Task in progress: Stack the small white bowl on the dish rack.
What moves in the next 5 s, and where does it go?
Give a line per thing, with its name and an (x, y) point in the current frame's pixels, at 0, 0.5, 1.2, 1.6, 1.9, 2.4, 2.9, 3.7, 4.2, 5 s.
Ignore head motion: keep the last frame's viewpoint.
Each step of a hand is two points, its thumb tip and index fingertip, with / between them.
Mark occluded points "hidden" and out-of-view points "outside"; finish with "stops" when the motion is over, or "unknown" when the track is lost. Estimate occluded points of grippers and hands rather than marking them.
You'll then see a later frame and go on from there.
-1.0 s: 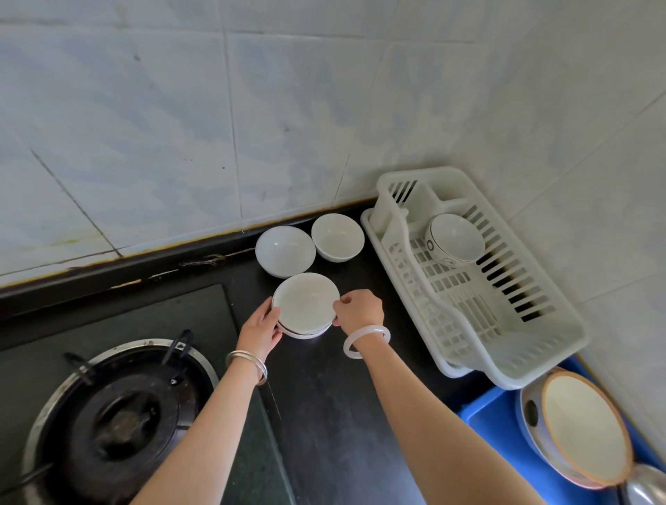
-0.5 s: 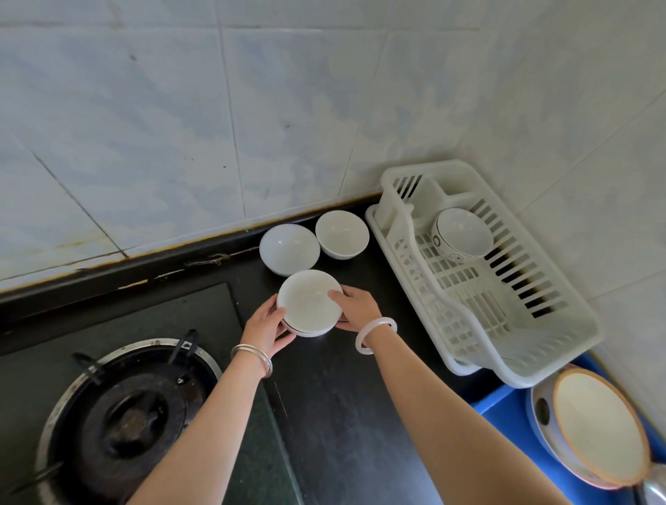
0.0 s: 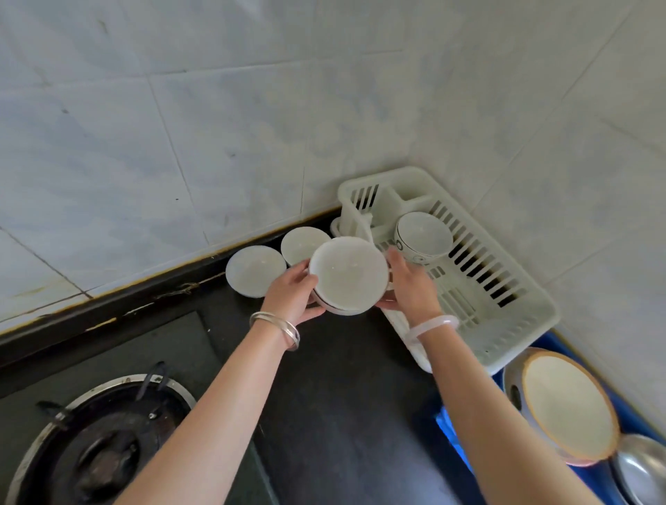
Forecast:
stack of small white bowls: (349, 275) (466, 277) (467, 296) (468, 297) (470, 296) (485, 294) stops
small white bowl: (303, 245) (303, 245) (303, 245) (303, 245) (303, 245) (303, 245) (303, 245) (289, 238) (258, 266) (284, 247)
bluish-white bowl: (256, 271) (256, 271) (256, 271) (256, 271) (256, 271) (256, 271) (256, 271) (254, 271) (257, 283) (284, 266)
left hand: (318, 276)/(319, 259) (442, 272)/(448, 262) (450, 292)/(451, 283) (452, 293)/(454, 284) (453, 292)/(456, 285) (379, 264)/(378, 256) (248, 292)/(232, 292) (241, 287)/(234, 278) (233, 275)/(234, 274) (254, 249)/(253, 241)
right hand: (389, 246)/(377, 263) (508, 248)/(494, 273) (496, 269)/(491, 288) (505, 281)/(504, 300) (506, 281)/(505, 298) (449, 254)/(434, 266) (326, 263)/(337, 260) (314, 246)/(310, 244) (284, 262)/(284, 266) (309, 250)/(307, 239)

